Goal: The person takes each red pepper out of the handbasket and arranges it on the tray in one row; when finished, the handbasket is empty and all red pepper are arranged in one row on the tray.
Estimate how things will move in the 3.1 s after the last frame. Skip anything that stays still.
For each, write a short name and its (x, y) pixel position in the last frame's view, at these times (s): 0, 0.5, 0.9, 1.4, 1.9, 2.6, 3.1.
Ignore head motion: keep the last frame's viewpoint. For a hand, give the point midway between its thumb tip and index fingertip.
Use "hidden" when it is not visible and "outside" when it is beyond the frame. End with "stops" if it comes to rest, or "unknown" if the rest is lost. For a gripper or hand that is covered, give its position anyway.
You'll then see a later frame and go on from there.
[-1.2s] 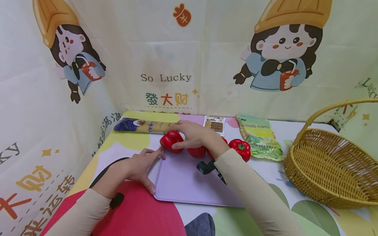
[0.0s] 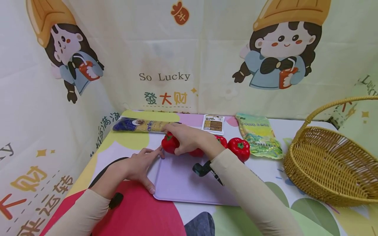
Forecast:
right hand: (167, 144) (172, 147) (172, 147) (171, 148) (175, 148) (185, 146) (185, 147)

